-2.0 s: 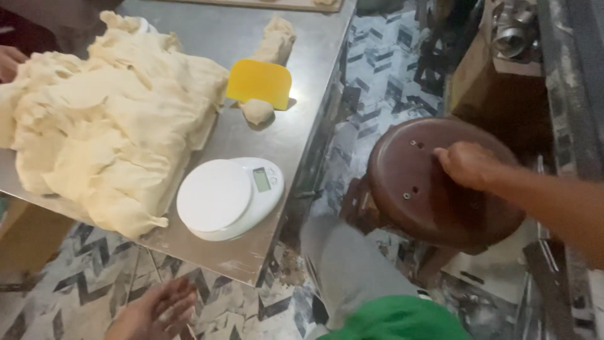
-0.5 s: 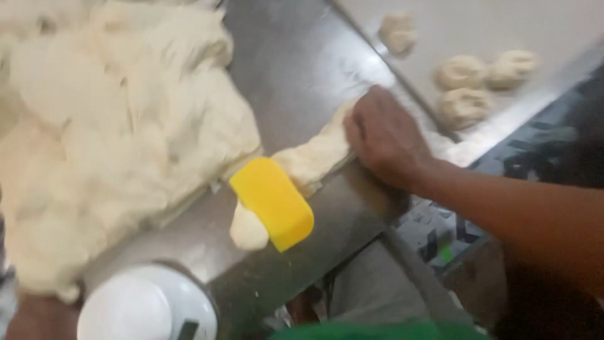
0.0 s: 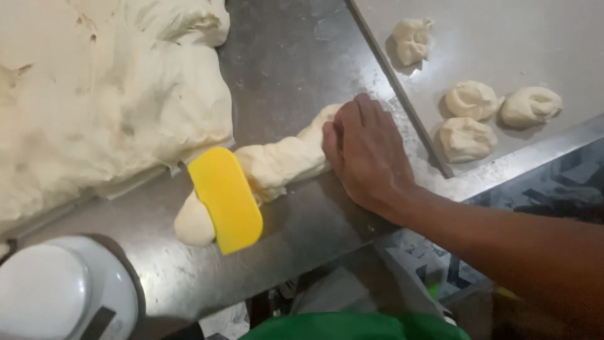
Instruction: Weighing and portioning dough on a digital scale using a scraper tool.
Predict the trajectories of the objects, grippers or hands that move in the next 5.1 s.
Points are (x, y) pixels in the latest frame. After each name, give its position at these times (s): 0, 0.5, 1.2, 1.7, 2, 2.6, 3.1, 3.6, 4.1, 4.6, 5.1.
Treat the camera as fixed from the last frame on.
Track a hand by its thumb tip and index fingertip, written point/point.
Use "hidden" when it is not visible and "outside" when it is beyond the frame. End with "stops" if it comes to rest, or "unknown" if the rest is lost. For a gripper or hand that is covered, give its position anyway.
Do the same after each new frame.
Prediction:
yellow plastic dough scraper: (226, 199) (226, 199) (236, 198) (235, 208) (228, 212) (276, 202) (351, 185) (249, 204) (243, 218) (236, 230) (322, 155)
long strip of dough: (283, 162) (283, 162) (332, 163) (316, 170) (318, 185) (357, 183) (309, 201) (361, 258) (322, 309) stops
small dough portion: hidden hidden hidden hidden (216, 241) (131, 268) (46, 294) (46, 294) (46, 294) (33, 322) outside
right hand: (331, 129)/(345, 124) (342, 138)/(360, 140) (213, 198)/(231, 154) (218, 225)/(223, 187) (201, 215)/(210, 175) (257, 198)/(270, 172) (353, 166)/(357, 159) (226, 190)/(241, 160) (206, 262)/(203, 212) (210, 231)/(220, 194) (327, 137)/(336, 116)

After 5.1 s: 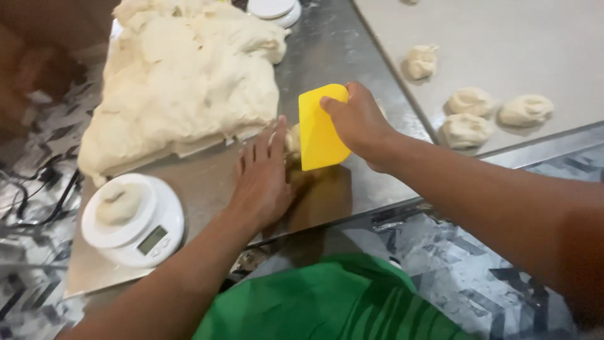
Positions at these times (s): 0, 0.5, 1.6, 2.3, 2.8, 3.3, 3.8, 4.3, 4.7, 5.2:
yellow plastic dough scraper: (323, 127) (310, 151) (238, 192) (268, 219) (489, 70) (335, 127) (257, 140) (251, 156) (260, 166) (399, 147)
long strip of dough: (294, 142) (280, 159) (327, 135) (327, 135) (331, 130) (291, 143) (332, 126) (339, 122) (339, 122) (343, 127)
small dough portion: (119, 204) (119, 204) hidden (232, 158) (461, 68) (469, 72) stops
small dough portion: hidden hidden hidden hidden hidden hidden (254, 173) (239, 185) (118, 197) (118, 197)
left hand: (292, 179)/(274, 124) (278, 185)/(261, 141) (166, 186)/(162, 194) (230, 137)/(236, 147) (310, 173)/(282, 124) (281, 174)/(270, 137) (260, 188)/(248, 152) (240, 195)/(212, 185) (148, 209)/(67, 179) (320, 163)/(300, 121)
right hand: (322, 101)/(332, 94) (304, 120)/(306, 120) (228, 170)/(238, 160) (227, 176)/(233, 135) (468, 54)/(465, 71) (324, 102)/(335, 108) (269, 152)/(273, 136) (242, 148)/(250, 129) (250, 154)/(261, 135) (391, 108)/(399, 110)

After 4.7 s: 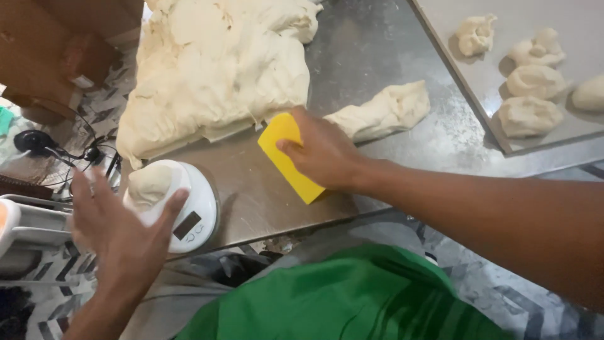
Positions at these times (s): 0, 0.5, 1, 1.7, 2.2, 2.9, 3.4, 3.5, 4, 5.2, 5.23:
yellow plastic dough scraper: (291, 159) (445, 141) (463, 118) (382, 114) (271, 175) (288, 147) (357, 141) (344, 144) (308, 210) (307, 169) (304, 172)
long strip of dough: (377, 113) (382, 118) (379, 124) (356, 130) (356, 130) (356, 130) (356, 130) (356, 130) (356, 130) (373, 125) (371, 125)
small dough portion: (149, 185) (149, 185) (149, 185) (145, 188) (236, 182) (148, 188) (148, 188) (148, 188) (173, 186) (547, 13) (547, 13)
left hand: (181, 199)/(106, 169) (354, 156)/(334, 110) (353, 150)/(343, 156) (169, 187)/(135, 200) (239, 186)/(241, 171) (190, 203)/(140, 177) (259, 156)/(269, 137) (234, 159)/(248, 144) (192, 177)/(169, 187) (290, 186)/(282, 148) (290, 188)/(281, 150)
right hand: (281, 146)/(292, 126) (439, 97)/(448, 98) (434, 91)/(429, 109) (374, 81)/(378, 100) (259, 153)/(272, 140) (279, 128)/(278, 130) (356, 117)/(355, 120) (341, 120)/(341, 122) (270, 176)/(286, 192) (299, 144)/(310, 134) (297, 147)/(307, 137)

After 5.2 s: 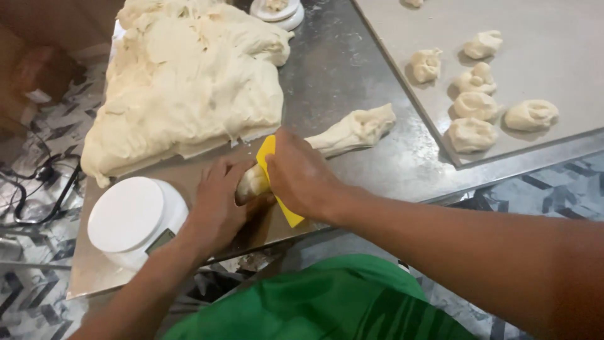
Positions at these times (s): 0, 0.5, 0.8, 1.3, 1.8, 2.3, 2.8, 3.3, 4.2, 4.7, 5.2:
yellow plastic dough scraper: (278, 181) (247, 172) (252, 172) (362, 127) (393, 148) (412, 125) (334, 138) (307, 158) (336, 146) (308, 157) (246, 204)
white digital kitchen scale: (138, 224) (138, 224) (138, 224) (138, 224) (138, 224) (138, 224) (138, 224) (142, 215) (143, 207) stops
long strip of dough: (340, 137) (343, 132) (343, 132) (315, 150) (336, 133) (284, 146) (253, 170) (253, 170) (286, 152) (265, 159) (265, 159)
small dough portion: (251, 182) (221, 189) (109, 179) (115, 192) (115, 192) (115, 192) (115, 192) (115, 192) (115, 192) (143, 179) (214, 212)
left hand: (265, 198)/(255, 160) (243, 203)/(227, 178) (150, 178)/(112, 170) (284, 165)/(241, 128) (315, 149)/(302, 136) (239, 154)/(235, 157) (135, 220)/(46, 214) (175, 224)/(81, 176) (271, 161)/(252, 134) (173, 183)/(130, 175) (214, 222)/(215, 201)
right hand: (271, 158)/(280, 148) (239, 154)/(248, 140) (241, 154)/(256, 139) (346, 102)/(351, 115) (375, 118)/(383, 117) (367, 117)/(351, 125) (309, 111)/(329, 121) (293, 137)/(304, 130) (337, 119)/(339, 126) (301, 128)/(303, 136) (232, 182)/(244, 169)

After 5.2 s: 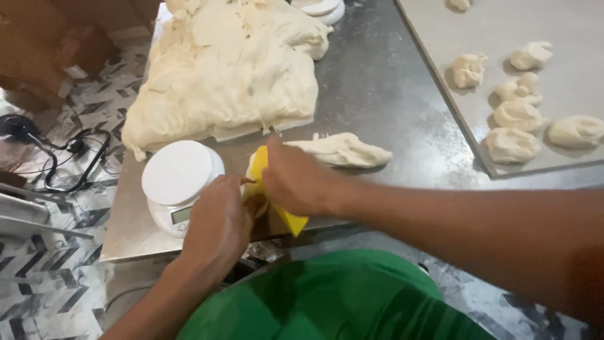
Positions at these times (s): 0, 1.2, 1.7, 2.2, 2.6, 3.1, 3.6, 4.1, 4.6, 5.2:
yellow plastic dough scraper: (277, 191) (337, 141) (337, 143) (343, 149) (428, 96) (374, 113) (302, 198) (291, 158) (394, 157) (363, 150)
long strip of dough: (330, 151) (330, 151) (330, 151) (330, 151) (331, 148) (324, 148) (345, 143) (347, 133) (347, 143) (304, 147)
small dough portion: (251, 194) (175, 160) (175, 160) (185, 155) (386, 82) (510, 34) stops
small dough portion: hidden hidden hidden hidden hidden hidden hidden (183, 155) (188, 156) (207, 151)
left hand: (245, 205)/(248, 184) (262, 175)/(261, 161) (270, 147)/(264, 144) (204, 161)/(179, 167) (307, 150)/(284, 117) (288, 168)/(272, 141) (255, 194)/(255, 160) (204, 168)/(159, 126) (324, 159)/(307, 131) (227, 153)/(216, 132)
right hand: (266, 168)/(277, 157) (335, 120)/(341, 121) (334, 119)/(337, 118) (320, 123)/(310, 144) (404, 89)/(402, 95) (367, 87)/(364, 94) (263, 163)/(265, 133) (278, 134)/(281, 119) (394, 127)/(399, 128) (358, 122)/(366, 118)

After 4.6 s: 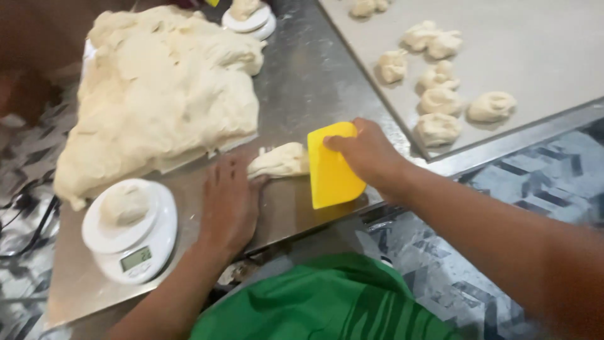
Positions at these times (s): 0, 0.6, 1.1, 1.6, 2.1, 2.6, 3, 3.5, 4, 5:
yellow plastic dough scraper: (335, 165) (306, 164) (261, 184) (255, 240) (269, 148) (288, 159) (285, 182) (380, 80) (358, 95) (253, 174)
long strip of dough: (285, 161) (230, 180) (230, 180) (230, 180) (230, 180) (230, 180) (230, 180) (230, 180) (283, 163) (313, 153)
small dough portion: (125, 204) (145, 195) (192, 204) (171, 202) (148, 200) (124, 199) (136, 202) (354, 70) (482, 35) (482, 35)
left hand: (270, 179)/(250, 154) (166, 194)/(150, 174) (192, 201)/(179, 197) (209, 223)/(206, 216) (189, 207)/(159, 198) (201, 166)/(199, 160) (144, 192)/(118, 198) (274, 165)/(246, 140) (260, 184)/(241, 169) (139, 201)/(100, 181)
right hand: (327, 138)/(336, 137) (293, 139)/(303, 133) (248, 159)/(256, 145) (210, 216)/(218, 183) (257, 127)/(271, 111) (281, 136)/(289, 128) (248, 170)/(249, 194) (371, 51)/(376, 58) (357, 79)/(352, 86) (238, 155)/(253, 139)

